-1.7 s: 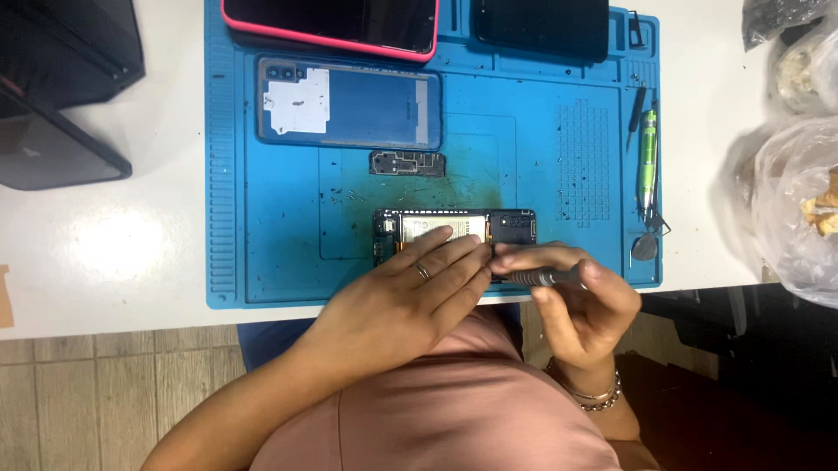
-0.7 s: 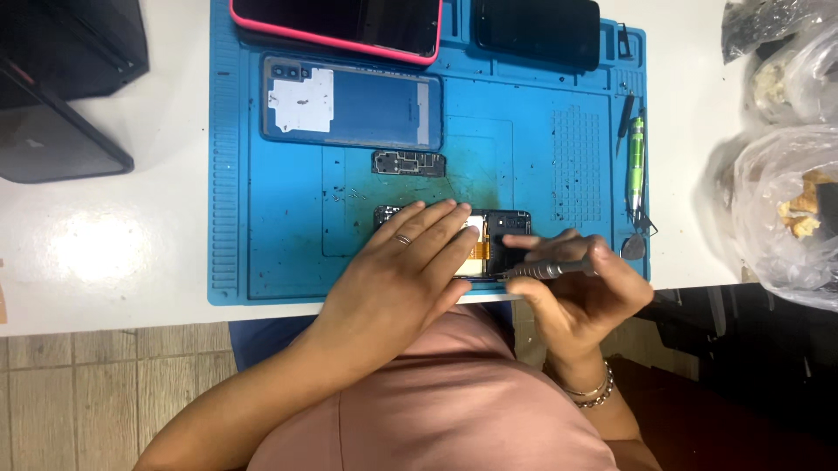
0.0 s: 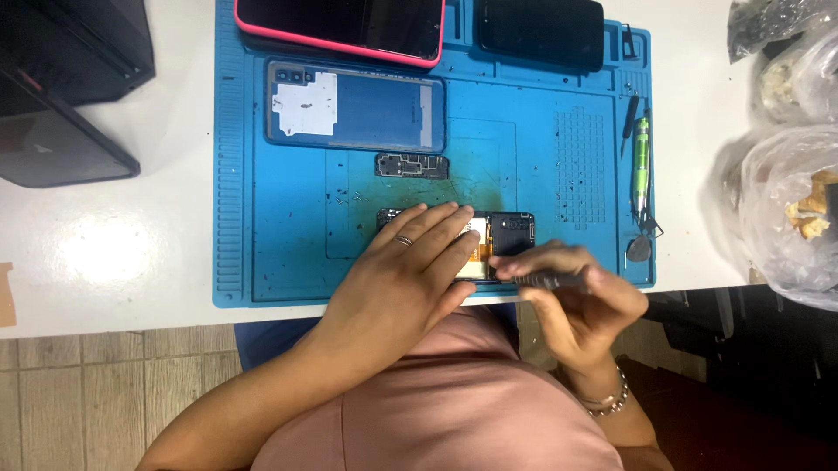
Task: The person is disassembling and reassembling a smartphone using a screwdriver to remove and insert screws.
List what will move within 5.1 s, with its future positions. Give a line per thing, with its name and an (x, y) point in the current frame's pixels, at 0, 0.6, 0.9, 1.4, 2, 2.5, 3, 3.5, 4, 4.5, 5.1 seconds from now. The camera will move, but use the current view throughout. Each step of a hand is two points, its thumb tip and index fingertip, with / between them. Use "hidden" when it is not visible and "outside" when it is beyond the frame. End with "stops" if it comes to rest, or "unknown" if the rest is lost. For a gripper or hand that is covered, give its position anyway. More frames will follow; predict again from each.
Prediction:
silver-gray precision screwdriver: (547, 280) (547, 273) (546, 276) (546, 289) (551, 271) (555, 271) (551, 269) (548, 282) (553, 281) (719, 224) (700, 202)
right hand: (529, 290)/(591, 270) (515, 286)/(597, 256) (512, 282)/(598, 264) (506, 290)/(596, 291) (530, 287)/(605, 256) (527, 288)/(601, 262) (530, 288)/(598, 257) (509, 285)/(592, 272) (511, 284)/(615, 282) (690, 220)/(824, 222) (669, 198)/(786, 188)

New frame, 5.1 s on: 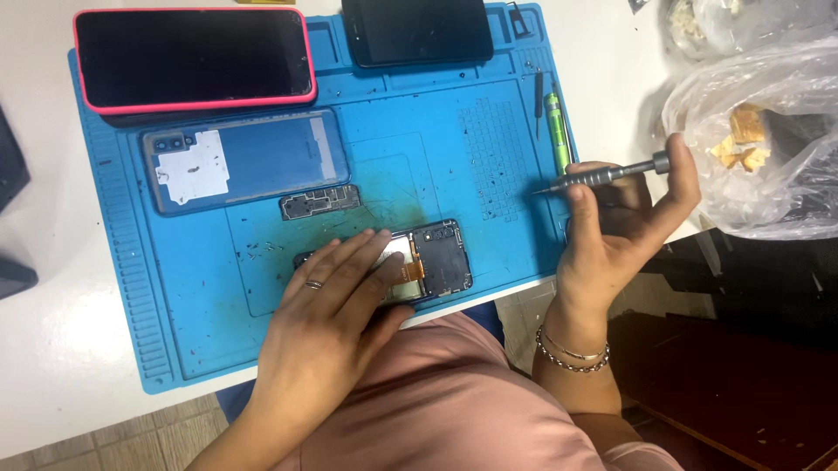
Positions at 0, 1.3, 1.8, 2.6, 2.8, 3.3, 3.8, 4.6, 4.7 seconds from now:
silver-gray precision screwdriver: (604, 175) (482, 209) (482, 216) (470, 214) (469, 214) (472, 218) (455, 261) (453, 268) (456, 275)
left hand: (407, 304)/(401, 262) (407, 306)/(391, 261) (406, 305)/(390, 258) (402, 293)/(390, 249) (403, 294)/(388, 248) (404, 294)/(390, 248) (405, 298)/(390, 252) stops
right hand: (575, 178)/(678, 145) (456, 213)/(505, 145) (456, 222)/(503, 155) (446, 218)/(488, 158) (444, 217)/(488, 157) (445, 224)/(497, 162) (468, 285)/(485, 238) (471, 282)/(487, 251) (460, 283)/(489, 260)

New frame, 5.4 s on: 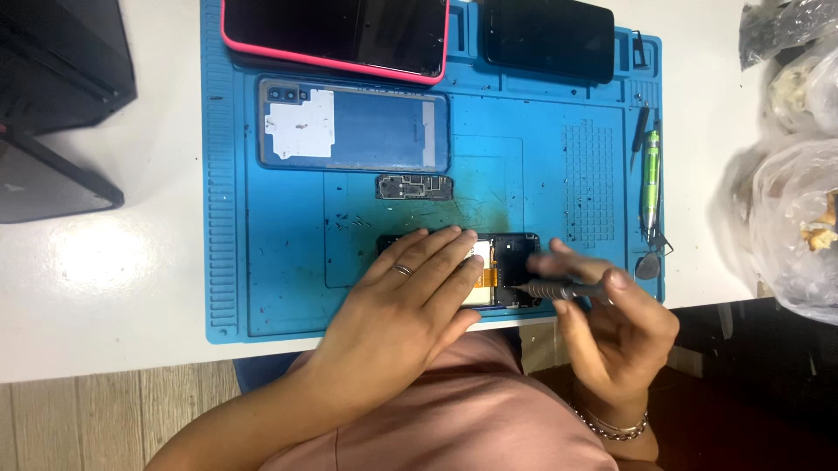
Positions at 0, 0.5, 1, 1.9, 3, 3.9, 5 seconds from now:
right hand: (563, 302)/(615, 273) (551, 302)/(624, 273) (549, 305)/(629, 278) (546, 306)/(607, 273) (537, 307)/(627, 280) (559, 300)/(627, 278) (544, 304)/(631, 290)

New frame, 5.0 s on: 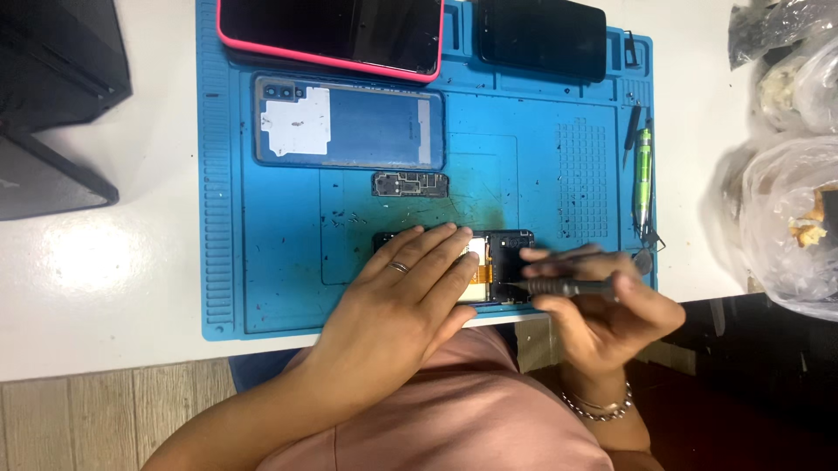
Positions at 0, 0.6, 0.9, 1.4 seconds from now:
silver-gray precision screwdriver: (560, 287) (552, 289) (563, 285) (637, 268)
right hand: (539, 298)/(624, 282) (539, 304)/(605, 283) (529, 297)/(634, 272) (607, 273)/(708, 255)

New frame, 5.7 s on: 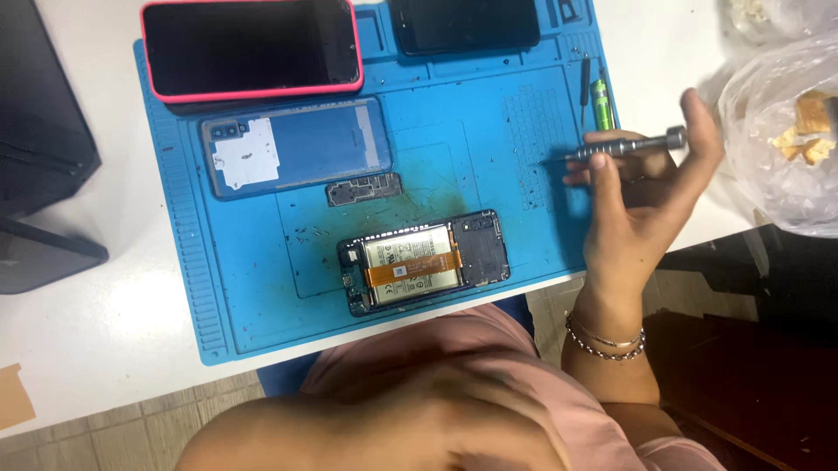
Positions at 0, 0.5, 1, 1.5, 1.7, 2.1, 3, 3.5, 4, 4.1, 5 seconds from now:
silver-gray precision screwdriver: (615, 148) (525, 262) (501, 274) (501, 276) (505, 273) (504, 243) (512, 240) (506, 251) (505, 253) (505, 251) (477, 214)
left hand: (527, 463)/(553, 467) (458, 312)/(429, 230) (446, 303)/(424, 227) (447, 304)/(425, 227) (446, 305)/(425, 227) (445, 307)/(425, 229) (445, 304)/(428, 233) stops
right hand: (598, 147)/(690, 99) (504, 262)/(526, 248) (484, 271)/(498, 268) (482, 275)/(496, 270) (483, 269)/(499, 263) (490, 255)/(524, 219) (500, 251)/(534, 220) (493, 259)/(522, 232) (493, 262)/(519, 236) (494, 260)/(522, 232) (455, 231)/(490, 172)

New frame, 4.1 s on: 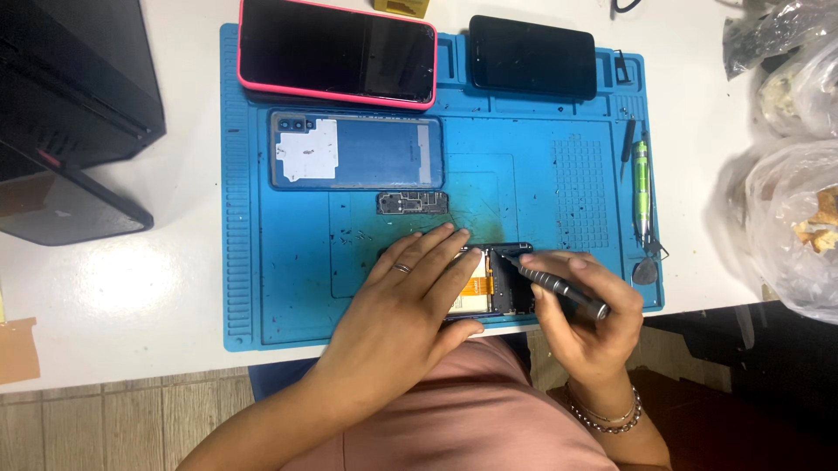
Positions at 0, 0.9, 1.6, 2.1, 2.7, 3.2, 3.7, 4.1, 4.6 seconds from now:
silver-gray precision screwdriver: (554, 284) (536, 244) (530, 247) (541, 241) (537, 241) (539, 236) (574, 227) (553, 230) (605, 230)
right hand: (538, 291)/(578, 268) (507, 256)/(562, 207) (512, 258)/(558, 212) (525, 254)/(575, 203) (507, 254)/(574, 205) (512, 253)/(583, 192) (542, 239)/(646, 177) (521, 245)/(605, 179) (568, 235)/(685, 185)

